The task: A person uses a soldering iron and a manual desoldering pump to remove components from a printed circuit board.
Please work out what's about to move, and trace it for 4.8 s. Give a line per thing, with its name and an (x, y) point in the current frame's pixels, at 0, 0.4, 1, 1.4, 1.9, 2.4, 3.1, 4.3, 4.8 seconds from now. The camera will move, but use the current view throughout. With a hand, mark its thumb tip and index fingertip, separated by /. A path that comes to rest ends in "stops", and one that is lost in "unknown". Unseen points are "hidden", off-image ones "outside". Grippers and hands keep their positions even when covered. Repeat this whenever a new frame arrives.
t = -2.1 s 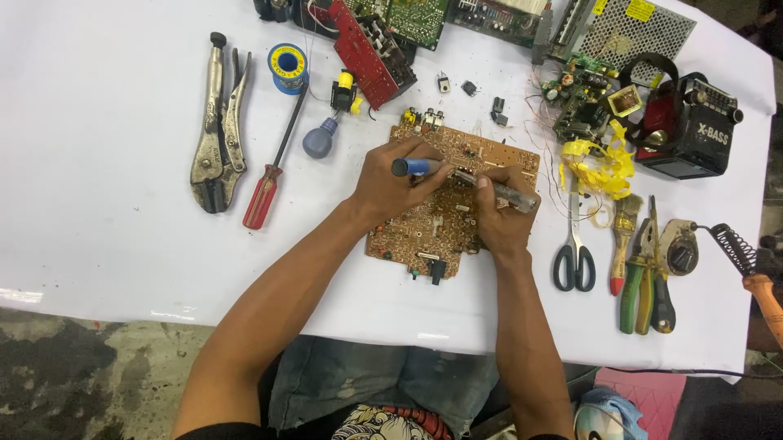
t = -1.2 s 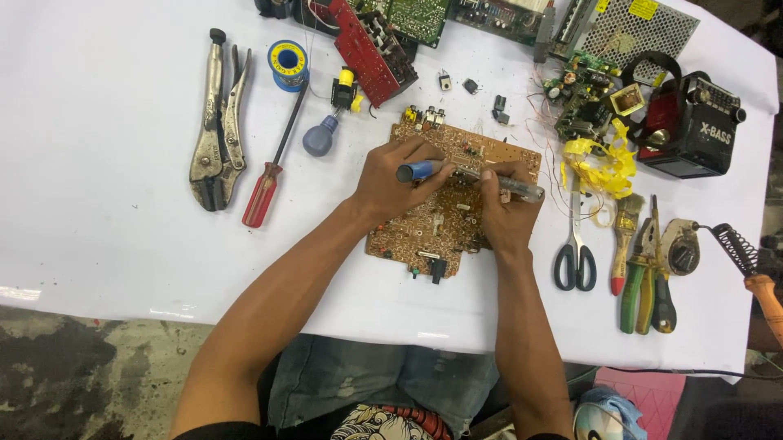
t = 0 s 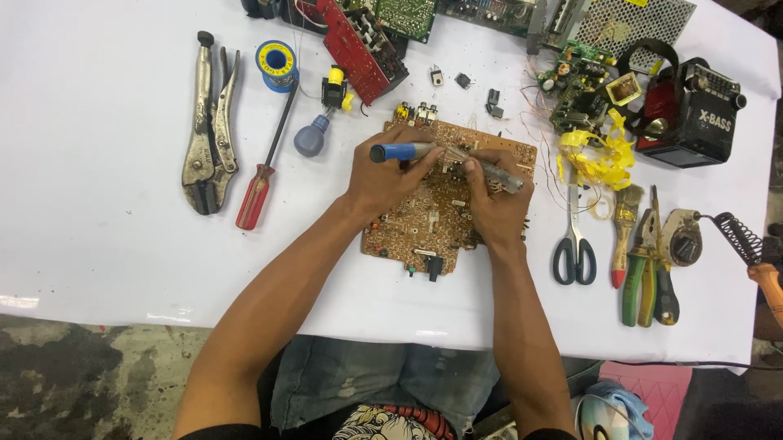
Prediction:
clear gray-handled screwdriver: (487, 169) (494, 173) (500, 172) (503, 171) (502, 169) (497, 172) (500, 172) (499, 167) (489, 163)
right hand: (470, 156)/(468, 153) (476, 160)/(474, 159) (483, 158)/(480, 160) (487, 155)/(485, 154) (481, 154)/(479, 153) (478, 157)/(476, 158) (483, 158)/(480, 159) (480, 151)/(480, 151) (473, 152)/(473, 145)

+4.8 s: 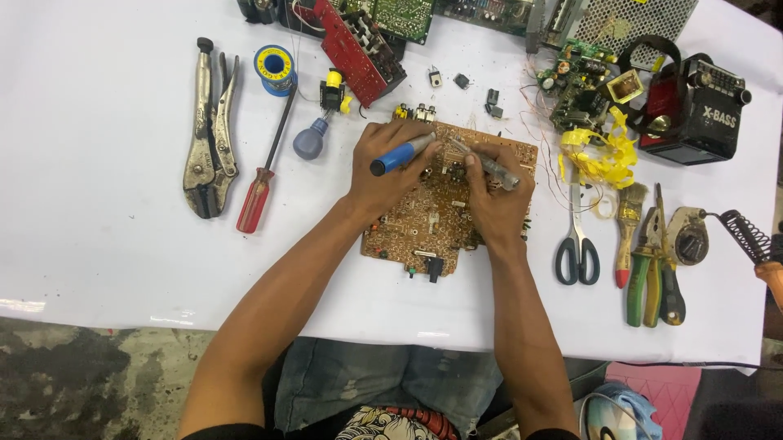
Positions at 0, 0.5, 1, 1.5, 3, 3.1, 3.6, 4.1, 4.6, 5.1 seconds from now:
blue and silver pen-shaped tool: (404, 153) (404, 147) (407, 151) (410, 154) (428, 161) stops
clear gray-handled screwdriver: (488, 164) (490, 167) (491, 171) (500, 174) (511, 178) (508, 176) (518, 176) (509, 175) stops
left hand: (437, 140)/(434, 133) (444, 146)/(439, 135) (441, 145)/(440, 134) (450, 158)/(446, 143) (459, 155)/(458, 144) stops
right hand: (472, 152)/(472, 146) (476, 155)/(476, 152) (478, 159)/(478, 154) (489, 160)/(485, 159) (499, 160)/(494, 166) (496, 160)/(491, 166) (509, 160)/(504, 164) (497, 158)/(493, 163) (498, 161)/(494, 166) (491, 160)/(488, 162)

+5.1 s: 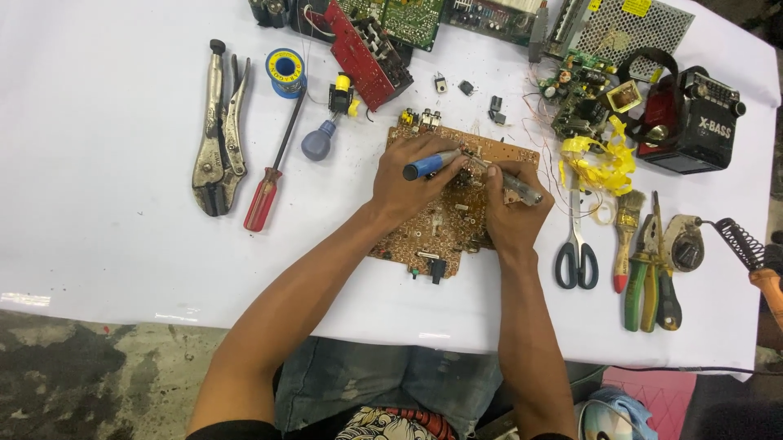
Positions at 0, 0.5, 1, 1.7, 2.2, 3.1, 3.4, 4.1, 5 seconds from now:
clear gray-handled screwdriver: (509, 181) (513, 182) (510, 184) (508, 184) (494, 199) (509, 190) (506, 190) (509, 192) (512, 188)
right hand: (494, 165)/(491, 167) (497, 166)/(494, 168) (499, 168)/(496, 172) (491, 170)/(490, 168) (479, 190)/(476, 181) (492, 180)/(491, 174) (487, 179)/(486, 173) (490, 181)/(489, 175) (496, 175)/(493, 171)

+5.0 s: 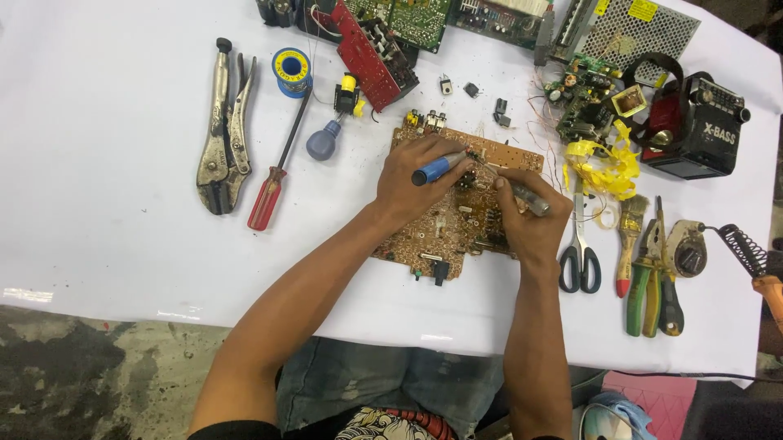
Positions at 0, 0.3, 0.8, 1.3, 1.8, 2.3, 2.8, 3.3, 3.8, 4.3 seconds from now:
blue and silver pen-shaped tool: (439, 167) (441, 168) (440, 167) (438, 167) (439, 167) (436, 158) (421, 154) (419, 152) (424, 158) (425, 158)
clear gray-handled screwdriver: (517, 191) (517, 193) (512, 198) (510, 198) (512, 200) (509, 190) (509, 181) (505, 173) (512, 178) (515, 181)
left hand: (472, 160)/(467, 148) (470, 160)/(466, 148) (471, 161)/(466, 150) (471, 160)/(466, 149) (472, 159)/(466, 147) (463, 155)/(455, 144) (456, 151)/(446, 141) (450, 145)/(444, 138) (459, 154)/(453, 143) (459, 157)/(454, 147)
right hand: (501, 178)/(498, 174) (496, 180)/(496, 175) (491, 186)/(491, 178) (490, 188)/(489, 181) (491, 188)/(491, 180) (493, 177)/(499, 162) (489, 174)/(489, 165) (488, 164)/(488, 153) (496, 167)/(492, 159) (502, 171)/(498, 165)

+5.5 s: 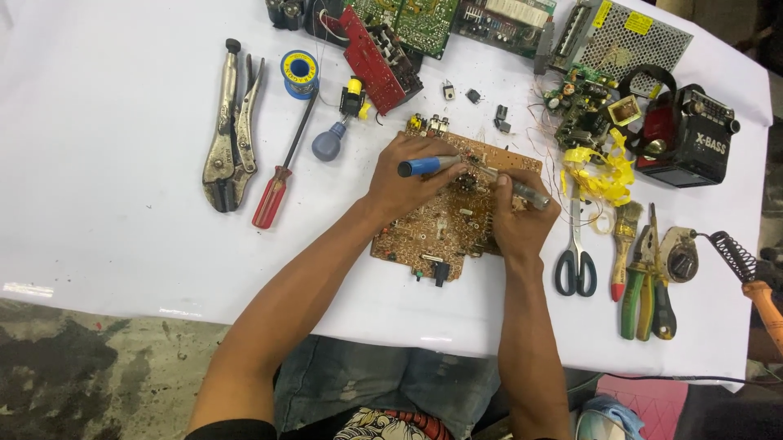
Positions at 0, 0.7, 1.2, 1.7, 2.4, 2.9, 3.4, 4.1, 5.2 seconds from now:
blue and silver pen-shaped tool: (432, 165) (434, 165) (433, 163) (427, 157) (417, 148) (420, 152) (420, 150) (428, 166) (426, 162)
clear gray-handled screwdriver: (516, 187) (525, 189) (505, 185) (504, 187) (501, 184) (490, 177) (497, 185) (512, 188) (502, 186)
left hand: (466, 167)/(460, 155) (466, 169)/(459, 157) (464, 163)/(455, 155) (458, 154)/(449, 147) (452, 148)/(431, 156) (449, 144)/(440, 143) (454, 148)/(443, 144) (466, 161)/(460, 152) (461, 160)/(456, 148)
right hand: (503, 175)/(500, 171) (511, 178)/(505, 178) (490, 173)/(485, 171) (490, 173)/(485, 170) (486, 173)/(485, 167) (477, 167)/(479, 157) (481, 173)/(480, 168) (500, 174)/(495, 173) (491, 172)/(488, 168)

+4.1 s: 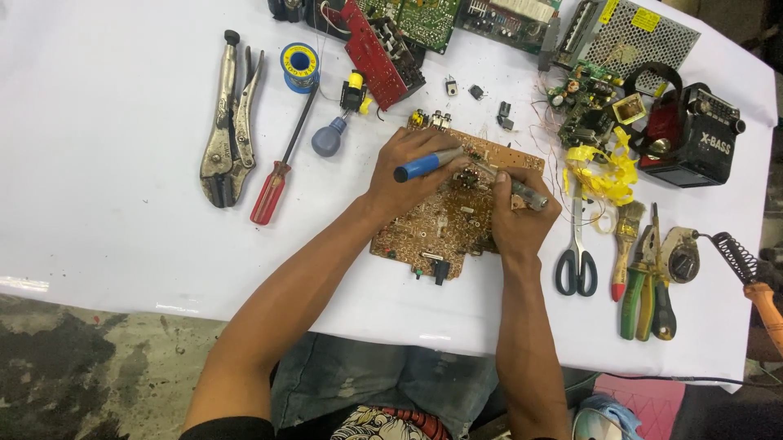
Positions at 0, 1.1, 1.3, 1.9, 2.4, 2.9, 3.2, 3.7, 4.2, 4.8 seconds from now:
blue and silver pen-shaped tool: (429, 163) (427, 158) (429, 156) (428, 158) (431, 162) (429, 163) (430, 161) (427, 165) (429, 156) (413, 148)
clear gray-handled screwdriver: (514, 186) (504, 184) (500, 177) (513, 186) (516, 188) (515, 191) (509, 189) (519, 190) (506, 188) (492, 191)
left hand: (468, 158)/(462, 148) (463, 157)/(458, 144) (464, 160)/(458, 147) (464, 160)/(460, 147) (469, 164)/(465, 152) (466, 162)/(464, 149) (467, 162)/(465, 148) (465, 159)/(462, 149) (466, 162)/(457, 151) (444, 162)/(431, 154)
right hand: (503, 171)/(498, 170) (493, 170)/(490, 166) (490, 164)/(491, 157) (503, 171)/(498, 168) (508, 172)/(502, 174) (502, 174)/(496, 175) (496, 176)/(492, 174) (504, 174)/(499, 173) (494, 172)/(490, 169) (480, 180)/(478, 174)

